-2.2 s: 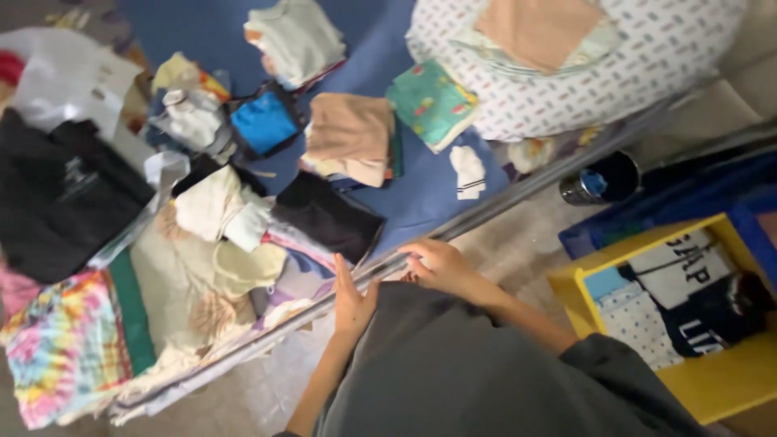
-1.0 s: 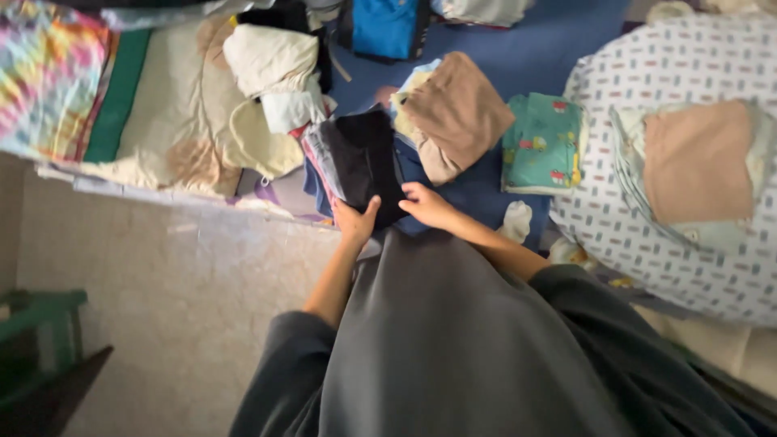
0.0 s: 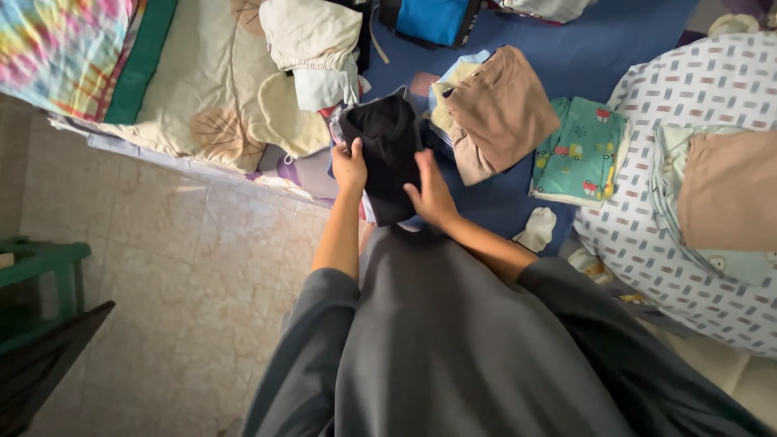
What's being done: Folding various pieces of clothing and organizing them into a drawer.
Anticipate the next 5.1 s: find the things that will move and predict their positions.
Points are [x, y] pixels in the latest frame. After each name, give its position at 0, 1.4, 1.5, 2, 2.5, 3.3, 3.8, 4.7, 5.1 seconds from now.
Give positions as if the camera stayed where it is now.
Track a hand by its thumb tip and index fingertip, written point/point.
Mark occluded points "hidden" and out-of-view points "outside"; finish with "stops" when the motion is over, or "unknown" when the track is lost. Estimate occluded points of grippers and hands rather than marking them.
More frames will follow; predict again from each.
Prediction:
stack of folded clothes with black top: [382, 155] [377, 140] [378, 135] [380, 138] [386, 138] [380, 225] [490, 331] outside outside
left hand: [358, 141]/[347, 146] [352, 184]/[372, 168] [358, 181]/[371, 164] [339, 204]/[361, 195] [383, 196]/[382, 177] [367, 192]/[376, 175] [529, 289]/[534, 283] outside outside
right hand: [403, 190]/[414, 158] [409, 170]/[405, 177] [408, 166]/[405, 177] [411, 167]/[404, 178] [418, 169]/[414, 180] [412, 255]/[423, 214] [508, 384]/[510, 331] outside outside

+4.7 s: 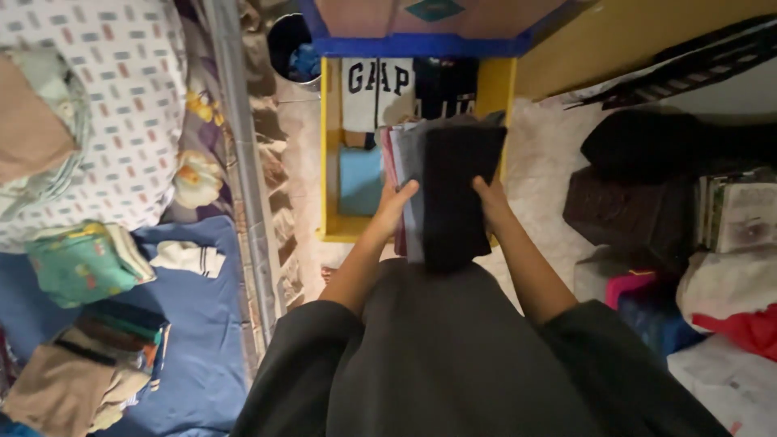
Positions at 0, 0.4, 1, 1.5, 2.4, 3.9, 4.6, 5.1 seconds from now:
stack of folded clothes with black top: [446, 192] [441, 163] [444, 166] [439, 160] [368, 154] [370, 163] [370, 163] hidden
left hand: [414, 181]/[408, 161] [414, 148]/[410, 149] [443, 166]/[419, 149] [443, 181]/[407, 156] [386, 193]/[345, 176] [387, 206]/[326, 189] [249, 416]/outside [122, 395]/[70, 433]
right hand: [475, 178]/[472, 163] [461, 147]/[469, 150] [461, 147]/[471, 144] [452, 145]/[467, 146] [347, 163]/[353, 123] [358, 166]/[377, 120] [225, 349]/[213, 326] [131, 343]/[135, 331]

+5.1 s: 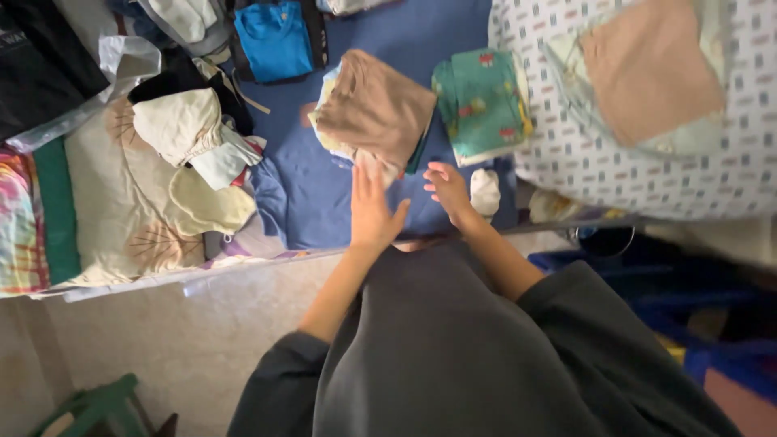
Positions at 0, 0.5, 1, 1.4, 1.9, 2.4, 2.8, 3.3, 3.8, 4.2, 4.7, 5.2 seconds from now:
folded tan garment: [376, 109] [368, 104] [366, 116] [285, 229] [293, 202] [313, 199] stops
folded bright blue garment: [273, 40] [273, 40] [273, 40] [273, 40] [273, 40] [273, 40] [273, 40] [273, 40] [273, 40] [263, 49] [196, 8] [206, 17]
left hand: [407, 203]/[375, 159] [412, 165]/[389, 124] [375, 188]/[390, 182] [278, 242]/[286, 224] [286, 229]/[285, 214] [317, 251]/[313, 245] [321, 240]/[316, 229] [327, 221]/[324, 210] [286, 80]/[294, 84] [250, 55]/[262, 50] [184, 28]/[198, 13] [194, 37]/[205, 17]
right hand: [426, 173]/[427, 166] [413, 122]/[420, 129] [389, 134]/[391, 119] [311, 237]/[309, 232] [323, 221]/[328, 212] [402, 137]/[419, 124] [406, 120]/[428, 117] [402, 110]/[423, 102] [308, 119]/[308, 107] [320, 103]/[319, 103] [291, 56]/[302, 60] [309, 27]/[313, 33]

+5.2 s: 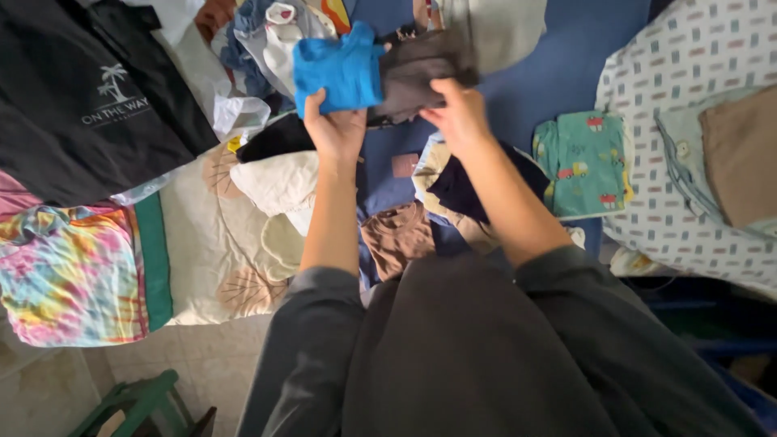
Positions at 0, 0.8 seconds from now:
folded bright blue garment: [339, 73] [401, 113]
folded dark brown garment: [422, 73] [557, 253]
left hand: [322, 92]/[328, 65] [545, 218]/[542, 176]
right hand: [438, 81]/[433, 81] [577, 256]/[566, 238]

